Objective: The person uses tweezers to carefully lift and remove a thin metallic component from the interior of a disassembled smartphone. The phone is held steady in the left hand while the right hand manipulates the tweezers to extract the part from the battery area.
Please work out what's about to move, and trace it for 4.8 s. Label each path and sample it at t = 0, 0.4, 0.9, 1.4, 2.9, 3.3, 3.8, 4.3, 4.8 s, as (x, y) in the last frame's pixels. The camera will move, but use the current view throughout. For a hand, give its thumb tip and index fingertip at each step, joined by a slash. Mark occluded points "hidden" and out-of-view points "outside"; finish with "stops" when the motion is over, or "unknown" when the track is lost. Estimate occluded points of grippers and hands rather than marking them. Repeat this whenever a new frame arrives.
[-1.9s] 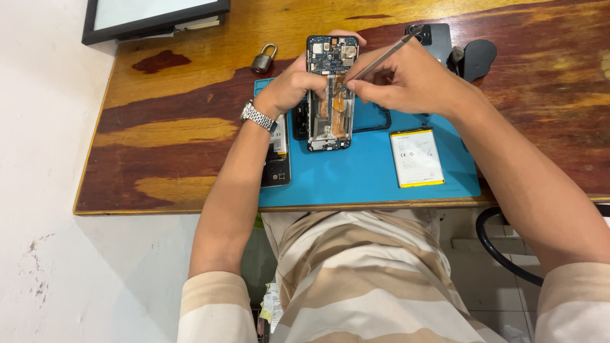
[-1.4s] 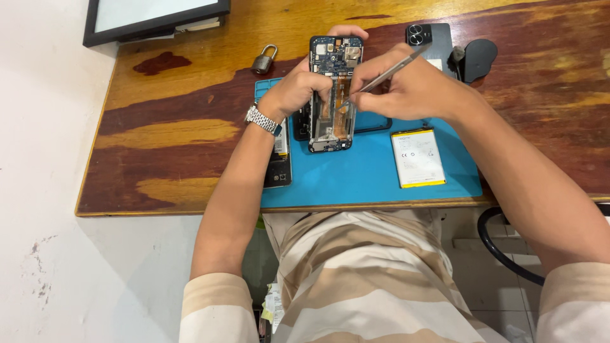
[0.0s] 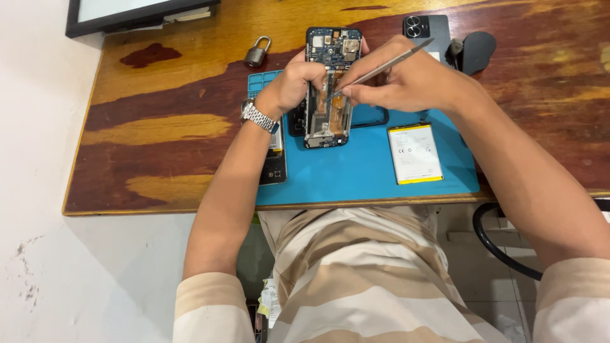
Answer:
metal tweezers: (385, 66) (384, 68) (384, 65) (384, 66) (371, 79) (372, 76) (370, 78) (370, 79) (369, 86)
right hand: (352, 94)/(343, 89) (353, 93)/(343, 88) (353, 90)/(343, 85) (353, 91)/(344, 86) (343, 104)/(335, 98) (341, 101)/(336, 95) (339, 103)/(332, 96) (341, 104)/(336, 95) (341, 109)/(334, 101)

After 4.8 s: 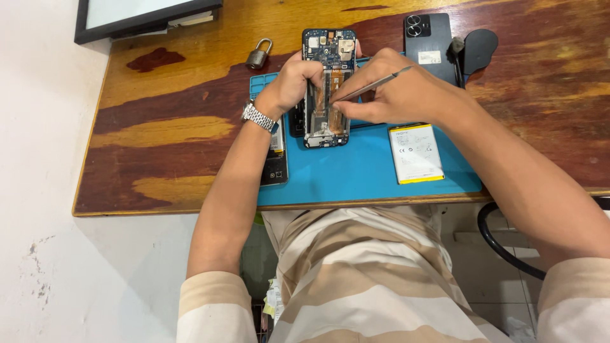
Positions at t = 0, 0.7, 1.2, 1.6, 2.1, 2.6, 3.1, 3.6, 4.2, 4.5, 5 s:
right hand: (344, 110)/(336, 101) (346, 102)/(338, 92) (347, 105)/(332, 96) (343, 105)/(330, 99) (344, 98)/(330, 89) (346, 105)/(331, 97) (347, 106)/(335, 103) (344, 101)/(332, 99) (339, 104)/(329, 104) stops

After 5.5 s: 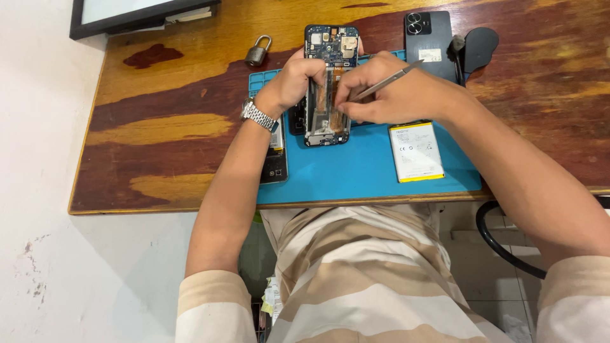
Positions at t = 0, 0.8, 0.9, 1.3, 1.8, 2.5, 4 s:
metal tweezers: (381, 84) (364, 104) (369, 97) (360, 109) (364, 106) (382, 87) (363, 110)
right hand: (349, 112)/(343, 109) (331, 126)/(332, 121) (338, 122)/(338, 118) (331, 132)/(329, 128) (339, 131)/(337, 127) (347, 114)/(342, 109) (333, 133)/(329, 129)

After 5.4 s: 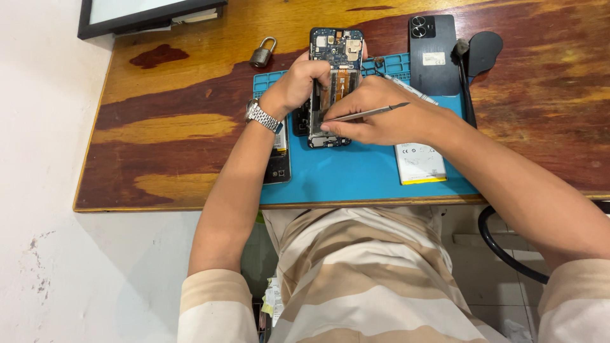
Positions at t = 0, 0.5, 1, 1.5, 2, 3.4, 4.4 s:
metal tweezers: (366, 113) (366, 114) (368, 115) (366, 116) (357, 115) (399, 70) (385, 75)
left hand: (324, 72)/(321, 86) (324, 71)/(321, 83) (325, 71)/(322, 83) (326, 70)/(324, 81) (326, 69)/(323, 83) (332, 69)/(331, 78) (341, 90)/(354, 61)
right hand: (330, 132)/(335, 131) (331, 132)/(336, 132) (331, 133)/(339, 134) (333, 134)/(335, 132) (333, 134)/(327, 124) (363, 103)/(357, 97) (357, 114)/(351, 114)

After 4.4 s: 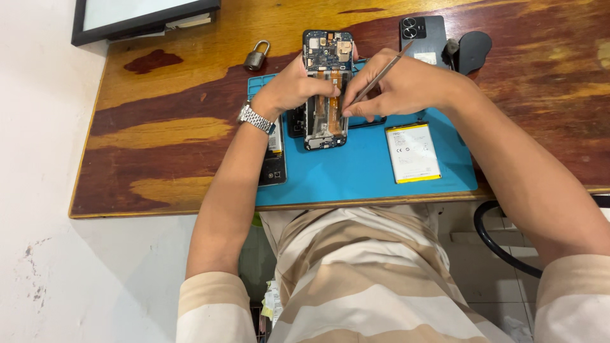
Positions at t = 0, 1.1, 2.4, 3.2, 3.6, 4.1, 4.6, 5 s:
metal tweezers: (378, 76) (374, 75) (376, 71) (382, 63) (387, 64) (380, 66) stops
left hand: (335, 91)/(347, 62) (335, 93)/(347, 60) (334, 77)/(346, 66) (337, 75)/(350, 61) (340, 75)/(353, 60) (340, 74)/(354, 60) (329, 75)/(336, 73) (332, 74)/(340, 71)
right hand: (351, 115)/(346, 115) (345, 116)/(344, 116) (347, 108)/(344, 106) (352, 101)/(348, 100) (355, 102)/(351, 100) (351, 104)/(347, 102) (348, 107)/(346, 105) (350, 107)/(349, 107)

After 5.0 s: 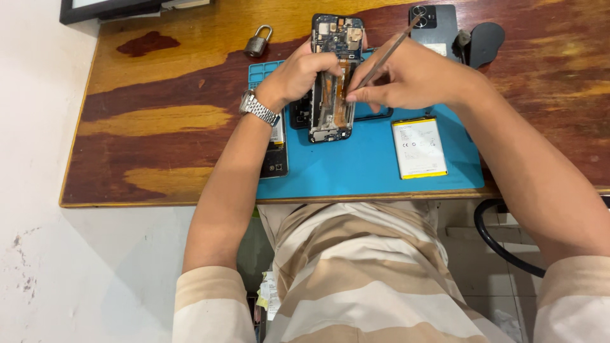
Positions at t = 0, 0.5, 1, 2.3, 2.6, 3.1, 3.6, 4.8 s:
metal tweezers: (384, 57) (390, 53) (391, 53) (406, 46) (405, 48) (392, 58) (402, 47) (395, 49)
right hand: (353, 98)/(352, 98) (357, 96)/(355, 92) (358, 95)/(353, 91) (364, 89)/(360, 85) (364, 89)/(359, 87) (362, 97)/(356, 92) (361, 89)/(357, 86) (361, 93)/(357, 86)

